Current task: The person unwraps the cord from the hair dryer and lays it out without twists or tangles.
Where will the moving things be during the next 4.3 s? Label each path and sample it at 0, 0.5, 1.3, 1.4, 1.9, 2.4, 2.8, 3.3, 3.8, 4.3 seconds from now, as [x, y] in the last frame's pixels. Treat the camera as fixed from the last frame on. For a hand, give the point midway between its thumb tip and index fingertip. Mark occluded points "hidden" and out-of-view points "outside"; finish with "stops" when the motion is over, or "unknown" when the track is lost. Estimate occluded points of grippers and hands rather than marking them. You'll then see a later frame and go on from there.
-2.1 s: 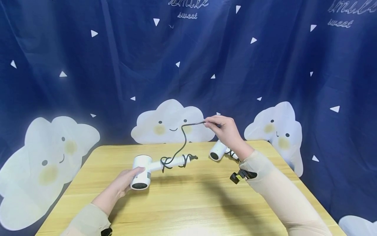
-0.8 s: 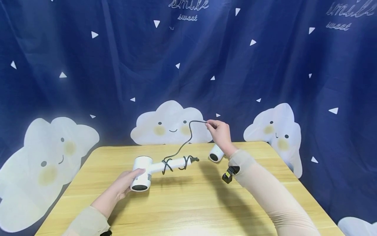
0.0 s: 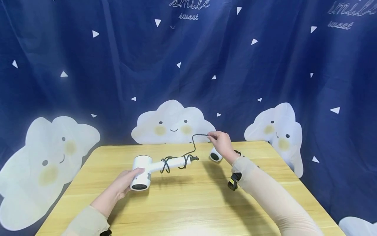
right hand: [207, 136] [207, 144] [211, 157] [212, 159] [218, 163] [224, 168] [231, 174] [236, 181] [240, 182] [243, 183]

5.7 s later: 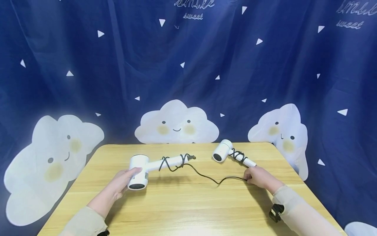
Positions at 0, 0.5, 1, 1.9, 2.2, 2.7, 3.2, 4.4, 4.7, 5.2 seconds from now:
right hand: [247, 184] [244, 181] [237, 178] [222, 171] [215, 168] [205, 164] [199, 165] [192, 170] [192, 173] [196, 175]

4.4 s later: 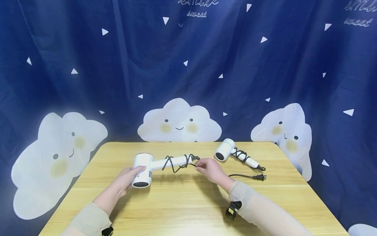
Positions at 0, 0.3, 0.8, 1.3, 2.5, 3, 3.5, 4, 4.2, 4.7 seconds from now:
right hand: [194, 169] [195, 172] [199, 173] [205, 169] [209, 148] [209, 147] [209, 148] [207, 155] [206, 158] [204, 166]

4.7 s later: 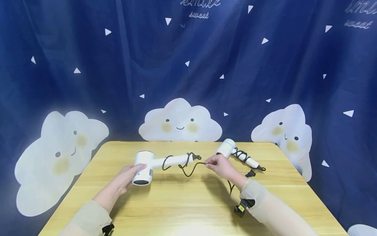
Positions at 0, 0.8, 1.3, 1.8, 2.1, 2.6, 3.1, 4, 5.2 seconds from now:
right hand: [205, 166] [207, 169] [211, 164] [214, 153] [215, 144] [218, 135] [219, 133] [217, 145] [221, 164]

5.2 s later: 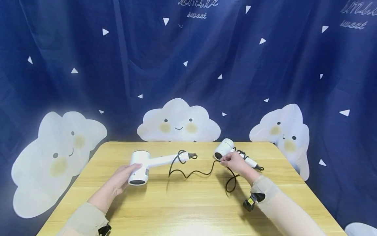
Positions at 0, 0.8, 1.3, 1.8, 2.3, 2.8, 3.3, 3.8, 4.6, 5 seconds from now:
right hand: [220, 163] [222, 168] [222, 167] [224, 164] [223, 159] [214, 159] [203, 163] [192, 165] [179, 170] [177, 171]

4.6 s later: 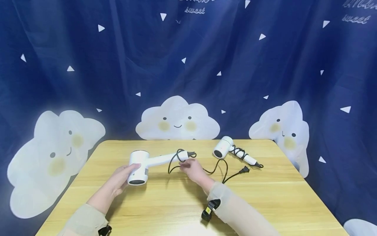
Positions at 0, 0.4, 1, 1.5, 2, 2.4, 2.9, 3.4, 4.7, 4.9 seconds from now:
right hand: [178, 168] [177, 169] [175, 174] [179, 171] [185, 158] [190, 150] [192, 147] [192, 150] [192, 166] [192, 166]

